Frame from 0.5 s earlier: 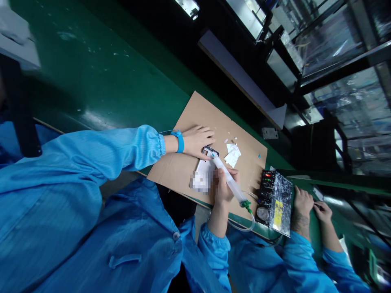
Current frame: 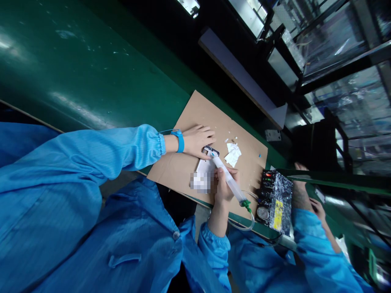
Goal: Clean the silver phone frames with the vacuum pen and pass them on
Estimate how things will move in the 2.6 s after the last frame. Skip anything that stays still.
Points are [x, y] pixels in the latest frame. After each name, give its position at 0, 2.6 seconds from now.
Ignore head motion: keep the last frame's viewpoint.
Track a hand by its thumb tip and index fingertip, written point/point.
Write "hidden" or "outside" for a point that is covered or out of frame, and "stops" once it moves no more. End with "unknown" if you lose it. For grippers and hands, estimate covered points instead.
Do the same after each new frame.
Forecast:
right hand: [242, 167]/[241, 164] [328, 201]/[310, 194]

